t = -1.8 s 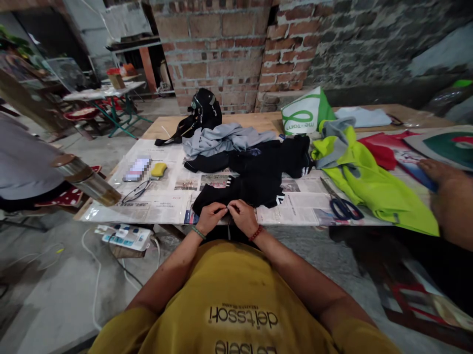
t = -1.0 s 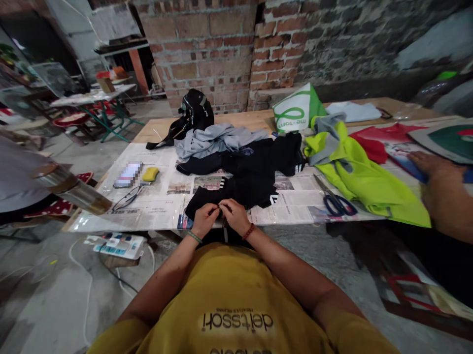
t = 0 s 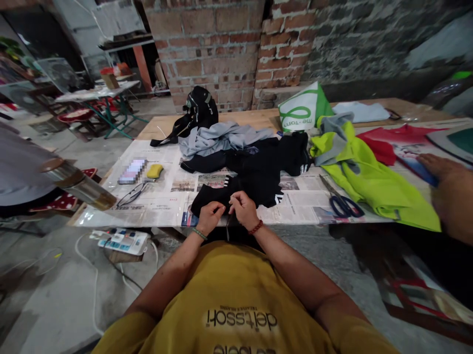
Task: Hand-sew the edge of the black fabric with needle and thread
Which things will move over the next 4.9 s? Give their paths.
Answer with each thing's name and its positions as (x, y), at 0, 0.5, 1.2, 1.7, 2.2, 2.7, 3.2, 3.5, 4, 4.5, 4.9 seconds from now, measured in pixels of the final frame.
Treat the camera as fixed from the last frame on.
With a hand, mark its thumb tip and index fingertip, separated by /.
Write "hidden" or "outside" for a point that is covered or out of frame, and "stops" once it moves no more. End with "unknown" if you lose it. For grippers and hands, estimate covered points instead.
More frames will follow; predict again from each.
black fabric with white stripes: (237, 194) (236, 194) (237, 194) (236, 194) (235, 193) (237, 195) (237, 193) (238, 197) (247, 192) stops
sewing needle with thread: (230, 201) (228, 201) (227, 208) (228, 204) (237, 190) (276, 170) (306, 165) (279, 181) (286, 172) (324, 182) (284, 204)
left hand: (223, 207)/(224, 210) (223, 208)/(224, 211) (226, 211)/(226, 211) (223, 207)/(224, 213) (223, 209)/(223, 214) (223, 209)/(224, 214) (225, 209)/(224, 214) (233, 218)/(231, 216) (226, 210)/(227, 210) (224, 221)/(226, 219) (228, 222)/(227, 215)
right hand: (231, 199)/(230, 201) (229, 198)/(229, 200) (228, 205)/(229, 203) (229, 202)/(229, 204) (238, 187)/(239, 189) (273, 168)/(274, 171) (304, 162)/(305, 165) (280, 177)/(280, 179) (283, 169)/(283, 172) (322, 187)/(322, 186) (323, 255)/(317, 261)

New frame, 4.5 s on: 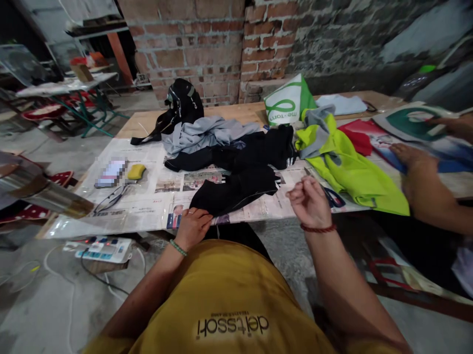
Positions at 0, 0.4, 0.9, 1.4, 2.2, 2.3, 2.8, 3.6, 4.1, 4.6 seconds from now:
sewing needle with thread: (307, 176) (270, 200) (234, 223) (228, 215) (227, 215) (226, 213) (241, 207) (226, 206) (223, 207) (237, 182)
left hand: (211, 220)/(213, 218) (215, 221)/(214, 214) (225, 213)/(227, 211) (223, 211)/(225, 210) (223, 215)/(226, 211) (223, 215)/(227, 212) (223, 214)/(228, 212) (220, 212)/(224, 210) stops
right hand: (305, 181)/(305, 181) (306, 251)/(301, 257) (236, 223)/(235, 226) (230, 218)/(230, 223) (229, 218)/(227, 218) (229, 217)/(228, 216) (239, 207)/(239, 208) (228, 203)/(227, 204) (226, 200)/(226, 202) (235, 178)/(239, 180)

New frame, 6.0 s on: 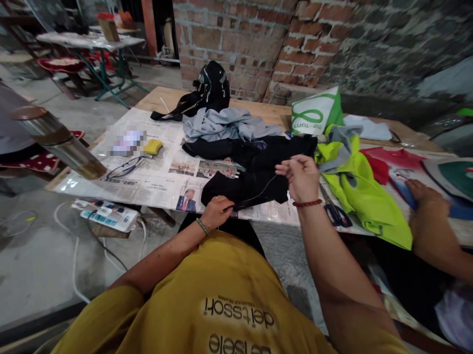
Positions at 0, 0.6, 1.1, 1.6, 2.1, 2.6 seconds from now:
sewing needle with thread: (291, 160) (238, 201) (243, 209) (239, 210) (238, 204) (239, 198)
left hand: (231, 207)/(235, 206) (229, 209)/(231, 209) (230, 215)/(233, 216) (232, 213)/(233, 214) (232, 209)/(234, 210) (234, 205)/(236, 205)
right hand: (290, 160)/(292, 159) (241, 202)/(234, 203) (247, 212)/(239, 212) (248, 212)/(237, 210) (241, 203)/(237, 196) (239, 195)/(241, 200)

